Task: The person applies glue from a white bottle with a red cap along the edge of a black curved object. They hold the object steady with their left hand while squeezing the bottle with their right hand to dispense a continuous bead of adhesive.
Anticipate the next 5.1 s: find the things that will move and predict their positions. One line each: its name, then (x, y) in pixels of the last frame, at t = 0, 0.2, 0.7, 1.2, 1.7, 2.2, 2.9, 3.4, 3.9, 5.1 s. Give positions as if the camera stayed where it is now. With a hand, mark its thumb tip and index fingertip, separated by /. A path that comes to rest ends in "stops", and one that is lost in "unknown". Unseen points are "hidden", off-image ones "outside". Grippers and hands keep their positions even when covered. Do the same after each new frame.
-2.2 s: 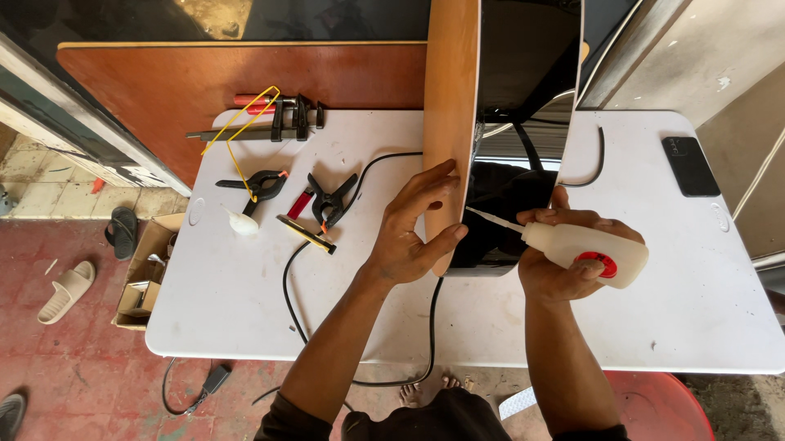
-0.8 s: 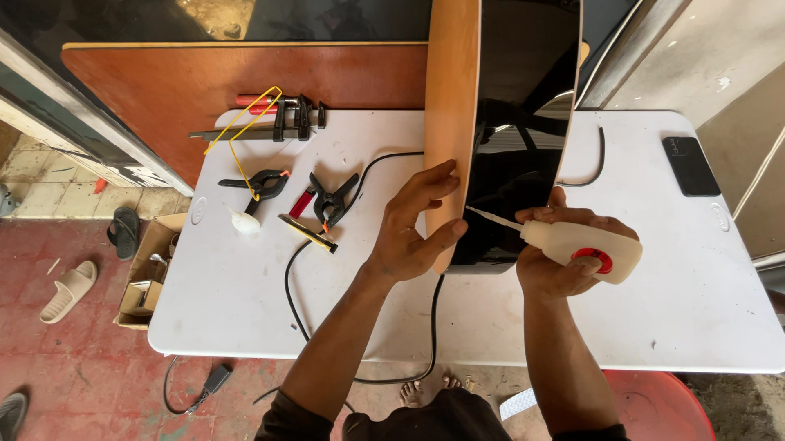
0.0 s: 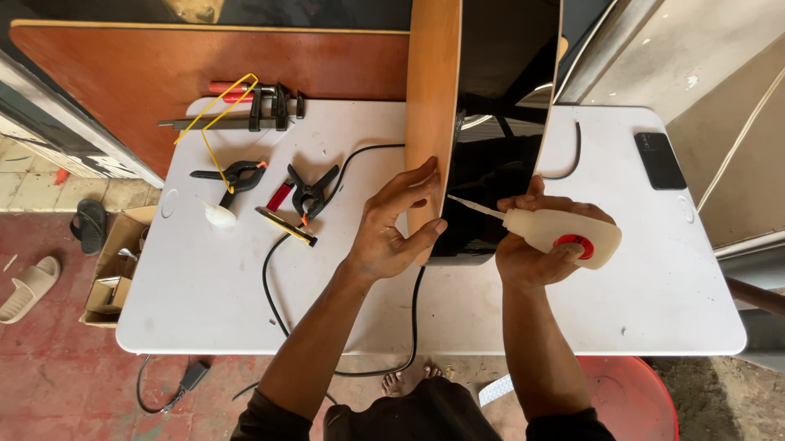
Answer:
white glue bottle with red label: (563, 235) (565, 234) (562, 247) (562, 242) (607, 224) (599, 258) (583, 273) (583, 269) (594, 266) (604, 250)
glossy black curved housing with wooden side: (482, 126) (482, 127) (482, 150) (482, 154) (500, 161) stops
left hand: (444, 222)/(443, 184) (448, 227)/(445, 183) (444, 245)/(442, 199) (440, 230)/(439, 190) (456, 231)/(453, 189) (464, 232)/(457, 186) (462, 243)/(454, 187) (466, 246)/(457, 190) (467, 245)/(460, 188) (465, 238)/(459, 181)
right hand: (578, 249)/(577, 215) (580, 253)/(579, 215) (578, 270)/(575, 230) (586, 262)/(570, 218) (632, 232)/(607, 195) (612, 270)/(611, 233) (591, 284)/(601, 252) (588, 277)/(598, 248) (607, 275)/(607, 239) (622, 260)/(621, 223)

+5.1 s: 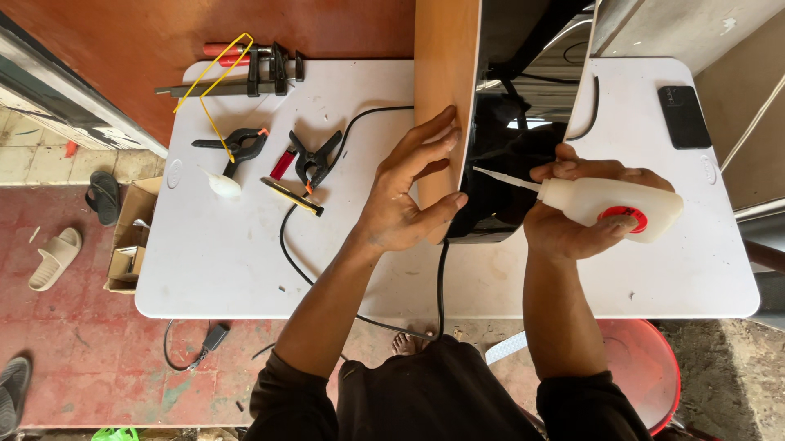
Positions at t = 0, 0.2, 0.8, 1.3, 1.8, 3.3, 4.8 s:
white glue bottle with red label: (611, 206) (608, 206) (606, 210) (574, 231) (600, 216) stops
left hand: (465, 196)/(459, 136) (460, 201)/(454, 144) (455, 218)/(452, 166) (459, 223)/(447, 168) (460, 211)/(458, 171) (469, 205)/(462, 156) (474, 225)/(463, 154)
right hand: (628, 216)/(630, 178) (626, 216)/(627, 176) (621, 223)/(620, 184) (590, 244)/(584, 213) (624, 222)/(615, 191) (611, 230)/(630, 203) (612, 224)/(629, 188)

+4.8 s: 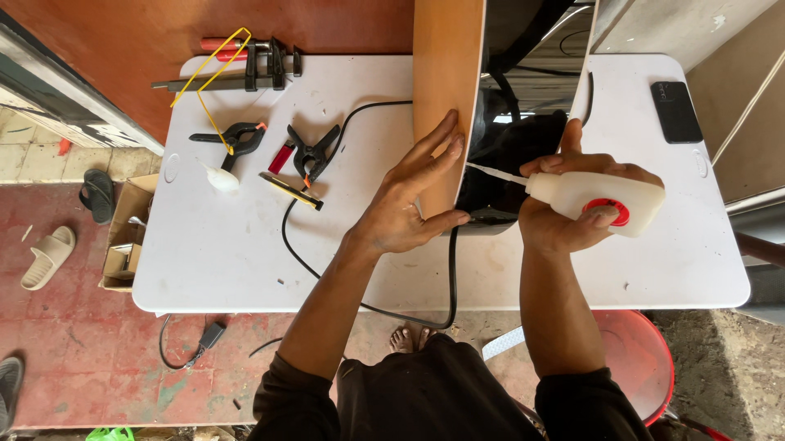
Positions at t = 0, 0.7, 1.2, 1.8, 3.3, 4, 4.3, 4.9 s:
white glue bottle with red label: (596, 200) (590, 220) (590, 206) (583, 201) (631, 163) (621, 178) (614, 175) (610, 172)
glossy black curved housing with wooden side: (499, 110) (501, 108) (498, 107) (499, 100) (514, 79) (515, 86) stops
left hand: (473, 213)/(462, 140) (464, 199)/(459, 149) (460, 205)/(454, 154) (459, 193)/(459, 159) (463, 180)/(474, 143) (505, 187)/(479, 130) (503, 183)/(478, 128) (503, 181)/(476, 128)
right hand: (607, 209)/(623, 174) (612, 232)/(609, 197) (612, 225)/(607, 184) (609, 222)/(593, 174) (645, 172)/(650, 133) (633, 180)/(638, 150) (621, 177)/(630, 148) (614, 174)/(629, 143)

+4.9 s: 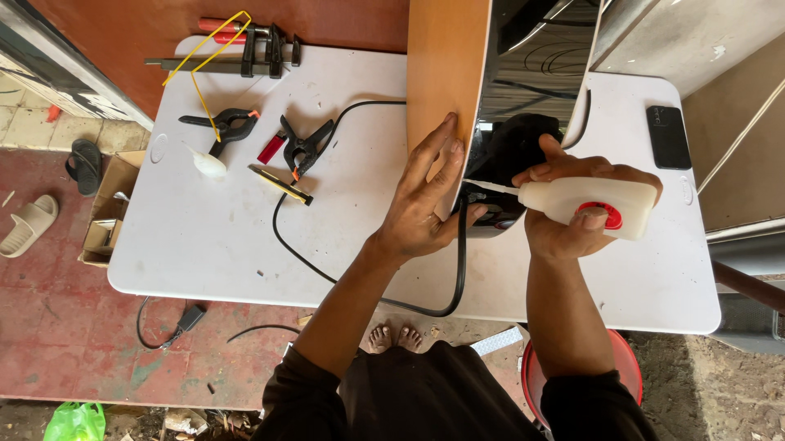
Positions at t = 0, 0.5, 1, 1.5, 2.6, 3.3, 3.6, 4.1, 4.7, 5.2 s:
white glue bottle with red label: (589, 203) (605, 194) (585, 198) (586, 192) (590, 192) (632, 177) (616, 199) (593, 206) (604, 200) (612, 202)
black power cable: (297, 256) (297, 256) (297, 256) (297, 256) (297, 256) (297, 256) (297, 256) (297, 256) (297, 256) (333, 244)
left hand: (484, 200)/(459, 147) (484, 198)/(460, 147) (481, 196)/(453, 143) (484, 209)/(453, 139) (459, 197)/(449, 144) (456, 180)/(456, 143) (467, 173)/(458, 121) (458, 165)/(453, 116) (469, 167)/(466, 119) (516, 230)/(485, 105)
right hand: (591, 207)/(610, 176) (616, 201)/(643, 156) (593, 210)/(605, 172) (593, 197)/(598, 163) (615, 208)/(602, 167) (667, 198)/(652, 140) (644, 218)/(637, 165) (604, 229)/(615, 185) (608, 217)/(625, 180) (625, 214)/(637, 180)

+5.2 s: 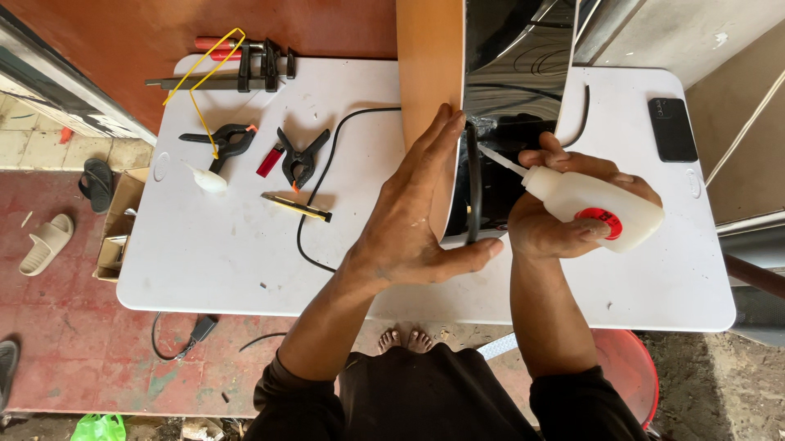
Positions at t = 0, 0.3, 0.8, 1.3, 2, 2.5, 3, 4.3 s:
white glue bottle with red label: (594, 207) (594, 203) (586, 206) (587, 205) (612, 214) (629, 207) (630, 207) (650, 205)
black power cable: (314, 262) (310, 264) (314, 254) (314, 255) (301, 250) (308, 243) (307, 243) (310, 227)
left hand: (497, 239)/(456, 117) (418, 184)/(433, 128) (464, 177)/(441, 128) (459, 173)/(447, 133) (481, 178)/(496, 79) (461, 219)/(483, 116) (455, 230)/(474, 128) (446, 219)/(469, 119)
right hand: (607, 220)/(619, 183) (607, 217)/(618, 182) (596, 222)/(612, 184) (591, 224)/(616, 181) (641, 233)/(639, 185) (660, 218)/(661, 172) (658, 219)/(662, 163) (674, 214)/(676, 163)

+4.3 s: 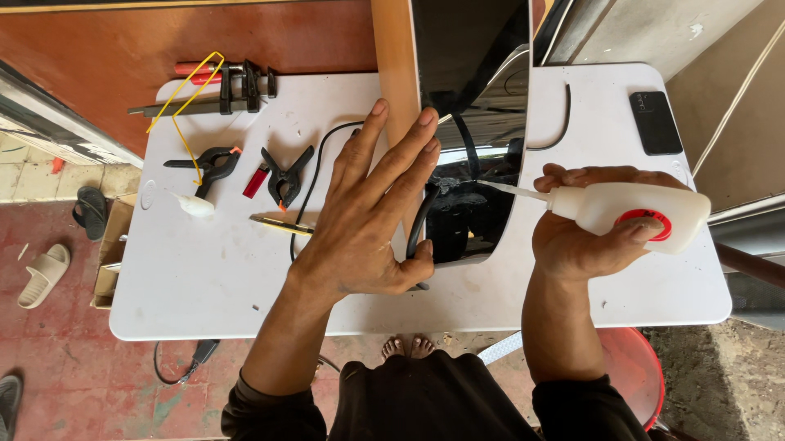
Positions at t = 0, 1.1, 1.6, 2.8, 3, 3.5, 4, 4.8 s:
white glue bottle with red label: (629, 214) (671, 214) (633, 213) (587, 221) (587, 222) (592, 208) (588, 183) (566, 226)
black power cable: (293, 255) (296, 252) (290, 260) (279, 277) stops
left hand: (426, 240)/(436, 145) (427, 235)/(434, 142) (426, 239)/(436, 143) (431, 247)/(437, 149) (443, 254)/(435, 151) (437, 253)/(436, 157) (437, 257)/(438, 155) (432, 204)/(427, 136)
right hand: (652, 223)/(653, 170) (699, 221)/(679, 175) (655, 223)/(655, 170) (596, 209)/(563, 180) (596, 216)/(583, 171) (606, 216)/(616, 154) (591, 187)/(593, 137) (578, 235)/(588, 198)

